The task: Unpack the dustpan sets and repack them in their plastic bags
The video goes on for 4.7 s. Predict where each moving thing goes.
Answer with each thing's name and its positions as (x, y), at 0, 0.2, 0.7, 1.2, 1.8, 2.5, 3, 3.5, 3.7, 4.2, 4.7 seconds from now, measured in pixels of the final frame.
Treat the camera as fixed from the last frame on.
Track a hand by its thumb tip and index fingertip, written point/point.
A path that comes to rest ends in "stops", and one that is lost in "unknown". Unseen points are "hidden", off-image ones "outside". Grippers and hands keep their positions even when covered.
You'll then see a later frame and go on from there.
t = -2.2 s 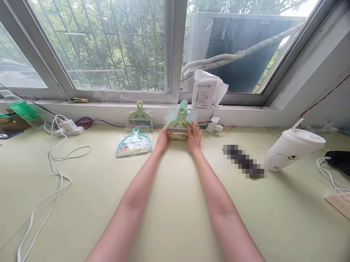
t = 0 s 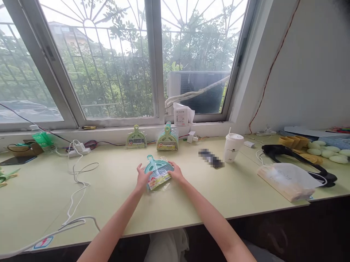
teal dustpan: (158, 172) (168, 156) (166, 162) (159, 155) (169, 158) (175, 157) (167, 160) (159, 162) (165, 165) (174, 171) (160, 171)
teal hand brush: (157, 172) (168, 155) (166, 161) (159, 155) (169, 158) (174, 157) (166, 159) (159, 162) (165, 165) (171, 168) (191, 171)
clear plastic bag of the teal set: (159, 175) (169, 157) (167, 164) (163, 155) (169, 160) (120, 163) (115, 172) stops
colourful label card of the teal set: (160, 181) (171, 164) (169, 171) (168, 161) (174, 165) (180, 163) (173, 165) (181, 161) (201, 161) stops
left hand: (150, 169)/(141, 162) (159, 159)/(153, 157) (161, 166)/(161, 165) (158, 163)/(156, 157) (159, 161)/(160, 162) (126, 168)/(109, 163) (151, 159)/(153, 159) (150, 159)/(152, 161) (156, 160)/(158, 163) (164, 162)/(168, 161) (147, 163)/(146, 165)
right hand: (167, 171)/(166, 162) (181, 160)/(183, 152) (182, 160)/(179, 153) (172, 162)/(171, 165) (176, 162)/(181, 159) (180, 161)/(183, 158) (174, 163)/(176, 160) (186, 155)/(184, 159) (188, 156)/(185, 157) (174, 159)/(174, 164) (189, 165)/(190, 165)

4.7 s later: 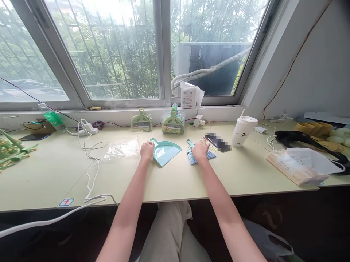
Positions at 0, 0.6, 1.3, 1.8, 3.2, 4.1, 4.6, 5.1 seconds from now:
teal dustpan: (165, 152) (171, 153) (184, 154) (184, 154) (162, 142) (154, 141) (173, 145) (168, 142)
teal hand brush: (196, 154) (193, 153) (181, 153) (181, 154) (161, 142) (154, 141) (172, 143) (167, 141)
colourful label card of the teal set: (206, 143) (206, 143) (206, 143) (206, 143) (196, 145) (187, 147) (178, 142) (174, 143)
left hand: (153, 143)/(152, 146) (160, 148)/(160, 153) (165, 150)/(170, 143) (165, 150)/(171, 149) (155, 141)/(159, 142) (150, 142)/(150, 141) (169, 144)/(168, 144) (170, 147)/(165, 143)
right hand: (194, 147)/(195, 147) (189, 147)/(190, 146) (176, 151)/(177, 150) (176, 150)/(176, 150) (191, 144)/(191, 141) (183, 150)/(184, 144) (174, 143)/(176, 136) (170, 148)/(172, 143)

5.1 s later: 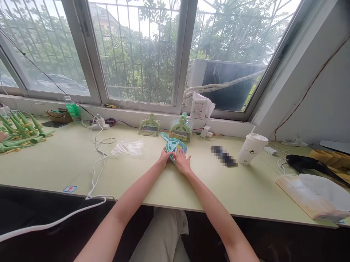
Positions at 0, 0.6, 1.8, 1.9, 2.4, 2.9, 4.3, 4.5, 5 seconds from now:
teal dustpan: (174, 148) (177, 148) (177, 148) (177, 148) (184, 147) (185, 147) (182, 149) (178, 153) (178, 143)
teal hand brush: (173, 147) (176, 147) (175, 147) (176, 147) (183, 146) (184, 146) (181, 148) (177, 152) (178, 142)
clear plastic bag of the teal set: (129, 148) (129, 148) (129, 148) (129, 148) (128, 150) (159, 150) (159, 140) (166, 144) (172, 137)
colourful label card of the teal set: (180, 149) (181, 153) (182, 152) (182, 152) (189, 149) (190, 151) (186, 151) (180, 155) (182, 148)
right hand: (175, 154)/(178, 150) (176, 154)/(180, 150) (182, 151)/(182, 149) (182, 152)/(184, 150) (189, 151)/(191, 149) (190, 152)/(192, 149) (184, 153)/(188, 152) (180, 155)/(184, 153) (182, 150)/(183, 149)

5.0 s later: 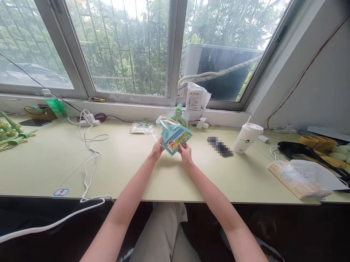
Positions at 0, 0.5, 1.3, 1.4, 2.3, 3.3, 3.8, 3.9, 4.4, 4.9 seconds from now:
teal dustpan: (174, 135) (178, 131) (180, 132) (180, 132) (181, 131) (166, 133) (172, 139) (171, 140) (171, 144) (177, 139)
teal hand brush: (174, 135) (178, 131) (180, 132) (180, 132) (181, 131) (165, 133) (171, 138) (171, 139) (171, 142) (177, 137)
clear plastic bag of the teal set: (168, 129) (177, 127) (180, 129) (180, 129) (181, 132) (167, 134) (172, 139) (172, 140) (171, 144) (177, 139)
colourful label card of the teal set: (179, 140) (184, 138) (185, 138) (185, 138) (185, 138) (168, 137) (173, 143) (172, 143) (171, 145) (178, 144)
left hand: (163, 134)/(168, 135) (175, 141)/(180, 141) (178, 141)/(173, 137) (180, 144)/(175, 139) (180, 143)/(180, 137) (160, 139)/(162, 136) (164, 142)/(166, 141) (163, 140)/(167, 141) (164, 142)/(167, 142) (170, 147)/(170, 139)
right hand: (178, 142)/(180, 141) (181, 140)/(183, 139) (183, 140)/(185, 139) (183, 140)/(185, 139) (185, 139)/(186, 138) (191, 144)/(191, 134) (186, 142)/(183, 142) (186, 141)/(183, 143) (185, 144)/(183, 145) (187, 143)/(189, 138)

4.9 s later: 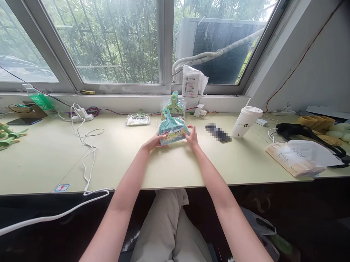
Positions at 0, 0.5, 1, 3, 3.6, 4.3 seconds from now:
teal dustpan: (173, 129) (177, 124) (175, 121) (174, 112) stops
teal hand brush: (173, 127) (177, 123) (175, 121) (174, 111) stops
clear plastic bag of the teal set: (173, 129) (177, 124) (175, 121) (174, 112) stops
colourful label card of the teal set: (174, 135) (177, 131) (175, 129) (174, 118) stops
light green dustpan: (138, 119) (138, 119) (138, 119) (158, 150) (169, 137) (164, 129)
light green hand brush with grey bristles: (138, 119) (138, 119) (138, 119) (158, 148) (168, 135) (163, 129)
clear plastic bag of the green set: (138, 119) (138, 119) (138, 119) (158, 151) (169, 137) (164, 130)
colourful label card of the green set: (137, 122) (137, 122) (137, 122) (157, 157) (170, 144) (170, 136)
left hand: (167, 137)/(167, 130) (171, 136)/(169, 129) (162, 131)/(161, 128) (146, 147)/(143, 144) (161, 134)/(160, 135) (156, 133)/(154, 129)
right hand: (184, 133)/(186, 127) (188, 131)/(192, 129) (185, 130)/(187, 127) (168, 143)/(168, 135) (177, 132)/(176, 132) (173, 135)/(174, 137)

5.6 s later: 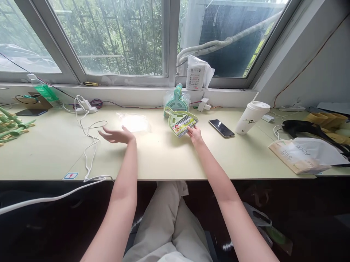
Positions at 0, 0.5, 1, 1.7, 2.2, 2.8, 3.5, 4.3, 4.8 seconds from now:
light green dustpan: (182, 122) (165, 125) (172, 135) (173, 129) (160, 136) (163, 136) (182, 138) (184, 138) (176, 132)
light green hand brush with grey bristles: (180, 120) (164, 125) (172, 133) (186, 133) (195, 136) (195, 140) (180, 137) (180, 138) (176, 132)
colourful label card of the green set: (185, 126) (173, 133) (206, 126) stops
left hand: (122, 125)/(104, 126) (153, 123)/(156, 122) (165, 127)/(168, 128) (163, 124)/(166, 121) (146, 123)/(149, 125) (152, 130)/(151, 133) (167, 139)/(169, 130) (165, 136)/(170, 138) unknown
right hand: (187, 127)/(189, 124) (176, 133)/(176, 135) (179, 126)/(177, 127) (194, 118)/(185, 124) (201, 125)/(198, 125) (192, 134)/(196, 133) (176, 137)/(176, 136) (177, 138)/(177, 136) (188, 124)/(186, 122)

